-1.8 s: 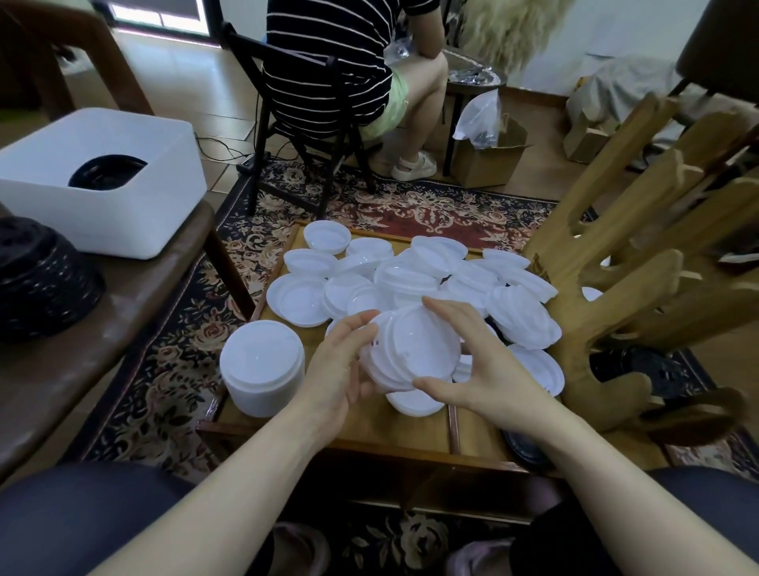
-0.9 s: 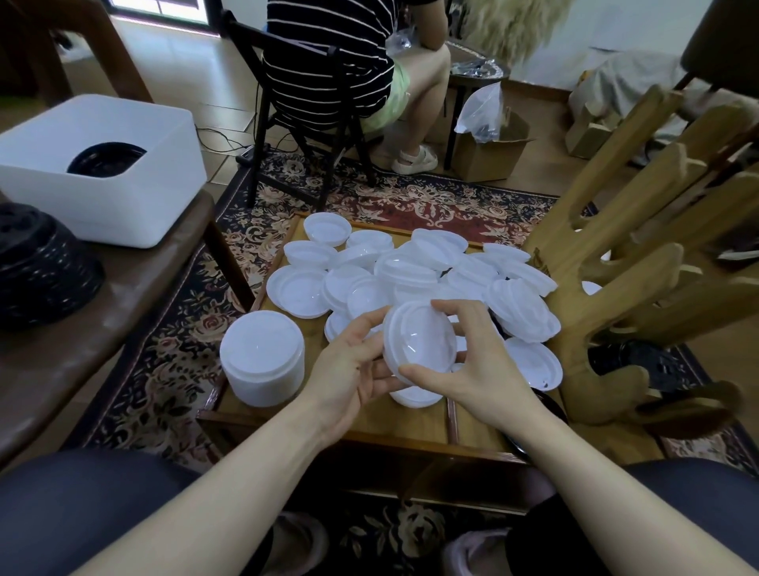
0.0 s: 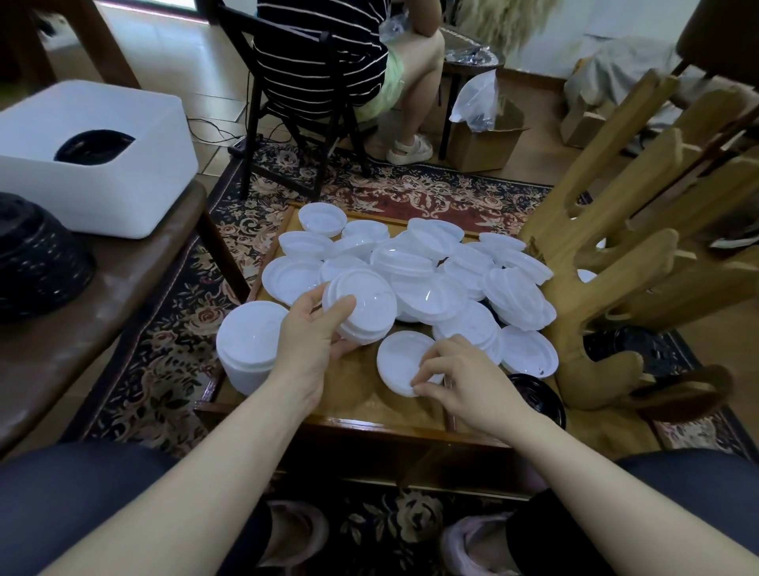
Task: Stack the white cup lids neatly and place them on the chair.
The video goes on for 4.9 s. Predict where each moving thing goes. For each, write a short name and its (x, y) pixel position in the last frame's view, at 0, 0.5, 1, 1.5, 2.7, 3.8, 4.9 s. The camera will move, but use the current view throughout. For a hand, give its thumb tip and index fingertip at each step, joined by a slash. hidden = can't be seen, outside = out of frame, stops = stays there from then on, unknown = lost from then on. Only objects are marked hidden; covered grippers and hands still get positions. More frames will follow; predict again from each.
stack of white cup lids: (359, 306) (364, 309) (377, 327) (412, 357) (406, 347) (361, 311) (390, 341)
white cup lid: (407, 361) (411, 360) (434, 318) (428, 350) (420, 340) hidden hidden
white cup lid: hidden hidden (412, 378) (412, 378) (412, 378) (411, 354) (430, 331)
left hand: (351, 293)/(340, 279) (355, 297)/(346, 285) (374, 312)/(369, 298) (416, 346)/(396, 315) (377, 321)/(394, 303) (357, 299)/(331, 276) (402, 314)/(400, 291)
right hand: (412, 382)/(412, 385) (421, 365)/(423, 374) (458, 309)/(435, 310) (424, 305)/(418, 314) (408, 376)/(398, 300) (422, 361)/(428, 364) (424, 324)/(442, 297)

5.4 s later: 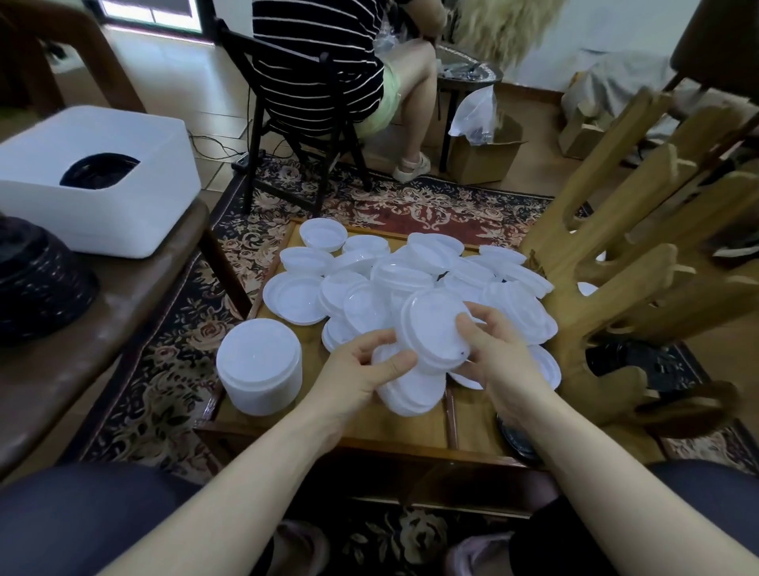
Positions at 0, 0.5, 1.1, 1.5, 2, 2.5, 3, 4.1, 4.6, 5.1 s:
stack of white cup lids: (409, 382) (403, 391) (397, 379) (391, 382) (410, 340) (419, 333) (393, 332) (388, 344) (404, 346) (408, 346)
white cup lid: (435, 328) (400, 324) (402, 327) (407, 341) (418, 320) (426, 324) (465, 325) (422, 337) (418, 341) hidden
left hand: (415, 352)/(413, 334) (375, 331)/(387, 335) (385, 335)/(397, 341) (400, 344)/(417, 363) (419, 336)/(419, 376) (420, 341)/(445, 360) (406, 344)/(421, 310) (384, 320)/(393, 316) (377, 320)/(401, 317) (380, 323)/(405, 313)
right hand: (456, 312)/(450, 308) (421, 332)/(426, 326) (387, 392)/(423, 309) (397, 387)/(412, 338) (405, 379)/(419, 314) (432, 337)/(418, 320) (480, 291)/(415, 330) (404, 345)/(416, 287) (407, 362)/(416, 303) (403, 374)/(414, 306)

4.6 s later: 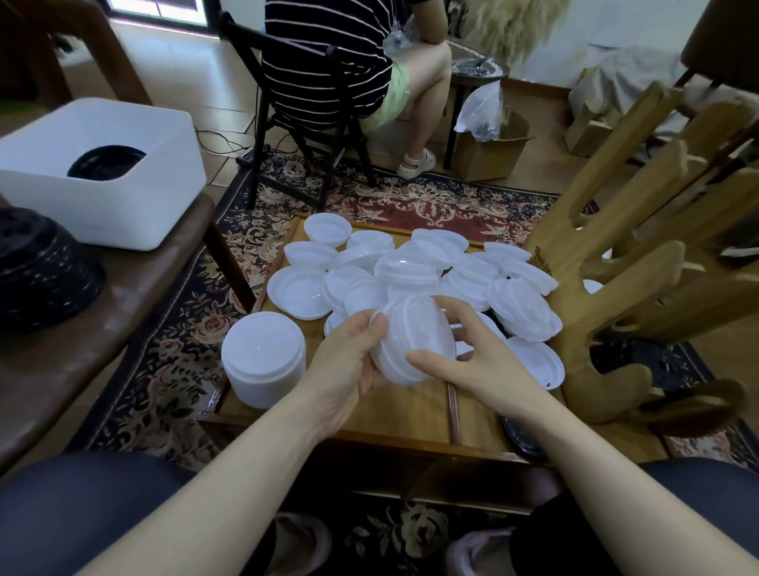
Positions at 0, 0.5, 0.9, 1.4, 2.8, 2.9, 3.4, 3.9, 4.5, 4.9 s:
stack of white cup lids: (408, 341) (412, 341) (416, 339) (424, 343) (406, 380) (404, 379) (409, 377) (415, 377) (423, 369) (425, 368)
white cup lid: hidden hidden hidden hidden (471, 339) (482, 341) (463, 362) (441, 360) (429, 362) (430, 361)
left hand: (381, 314)/(406, 312) (384, 318)/(409, 308) (403, 323)/(426, 307) (394, 325)/(423, 317) (398, 363)/(395, 336) (395, 362)/(394, 333) (402, 345)/(403, 325) (402, 338)/(414, 325) (415, 349)/(414, 318) (418, 350)/(416, 319)
right hand: (411, 356)/(421, 298) (407, 368)/(418, 302) (409, 352)/(430, 316) (407, 359)/(426, 299) (453, 365)/(476, 304) (468, 368)/(486, 302) (464, 412)/(467, 309) (423, 393)/(420, 314) (414, 409)/(422, 312) (416, 407)/(429, 314)

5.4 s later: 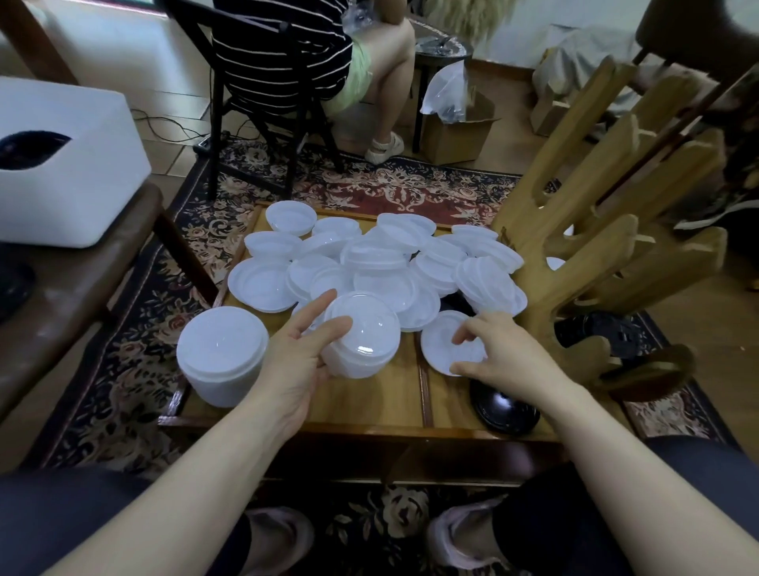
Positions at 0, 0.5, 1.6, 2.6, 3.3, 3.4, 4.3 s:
stack of white cup lids: (359, 335) (363, 340) (369, 346) (381, 352) (372, 340) (372, 340) (380, 345)
white cup lid: (451, 342) (449, 342) (402, 310) (386, 334) hidden hidden hidden
white cup lid: hidden hidden hidden hidden (451, 342) (451, 342) (465, 298)
left hand: (351, 320)/(339, 288) (355, 323)/(343, 293) (363, 321)/(351, 295) (364, 308)/(379, 303) (362, 326)/(353, 297) (361, 326)/(352, 297) (372, 331)/(361, 301)
right hand: (449, 366)/(453, 339) (447, 364)/(451, 363) (432, 330)/(415, 316) (383, 357)/(402, 296) (457, 353)/(458, 334) (445, 380)/(448, 357) (497, 296)/(484, 295)

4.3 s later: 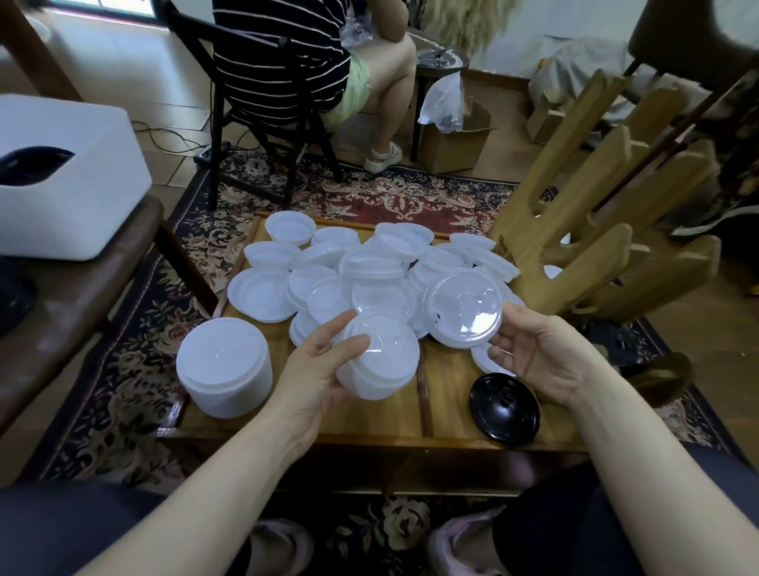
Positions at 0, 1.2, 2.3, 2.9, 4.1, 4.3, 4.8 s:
stack of white cup lids: (378, 355) (375, 361) (339, 335) (349, 342) (358, 348) (365, 350) (377, 353)
white cup lid: (463, 308) (400, 342) hidden hidden hidden hidden hidden
white cup lid: (383, 297) (383, 297) (383, 297) (420, 284) (386, 340) (393, 329) (390, 341)
left hand: (370, 341)/(360, 311) (359, 324)/(368, 312) (334, 313)/(315, 283) (342, 319)/(328, 295) (351, 321)/(343, 301) (344, 314)/(351, 301) (358, 320)/(363, 301)
right hand: (494, 305)/(481, 305) (391, 379)/(397, 305) (406, 340)/(395, 318) (448, 290)/(445, 290) (377, 388)/(382, 298) (385, 367)/(395, 292) (375, 373)/(390, 302)

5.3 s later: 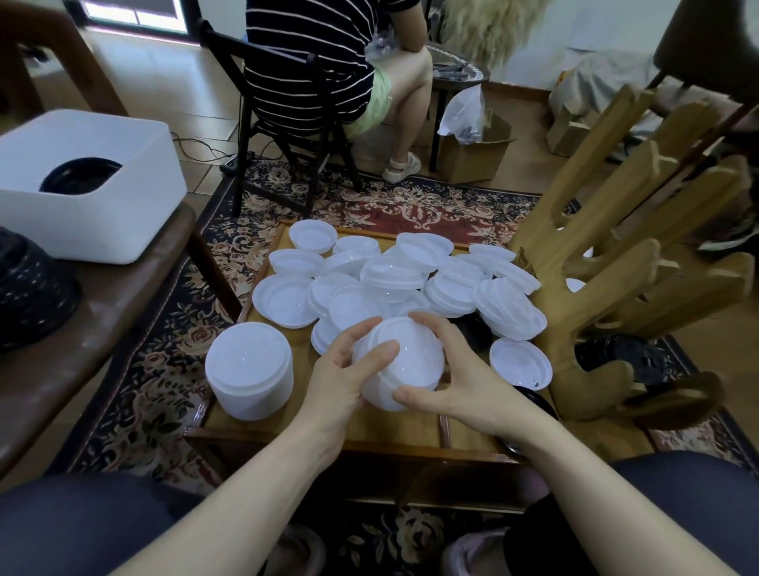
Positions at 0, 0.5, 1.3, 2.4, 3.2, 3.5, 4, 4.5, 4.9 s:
stack of white cup lids: (398, 363) (363, 344) (386, 353) (386, 361) (393, 368) (395, 367) (408, 362) (424, 381) (421, 376)
white cup lid: (421, 336) (421, 336) (445, 288) (416, 340) (408, 353) (406, 354) (415, 356) hidden hidden
left hand: (398, 345)/(384, 317) (363, 329)/(347, 296) (387, 334)/(371, 303) (376, 327)/(375, 310) (397, 333)/(389, 313) (394, 336)/(385, 313) (409, 359)/(401, 313) (428, 380)/(421, 326) (421, 373)/(413, 321)
right hand: (392, 392)/(407, 318) (443, 337)/(448, 307) (473, 290)/(477, 280) (400, 388)/(399, 300) (407, 381)/(390, 320) (396, 386)/(393, 315) (403, 400)/(410, 312) (428, 420)/(423, 328) (500, 304)/(522, 280)

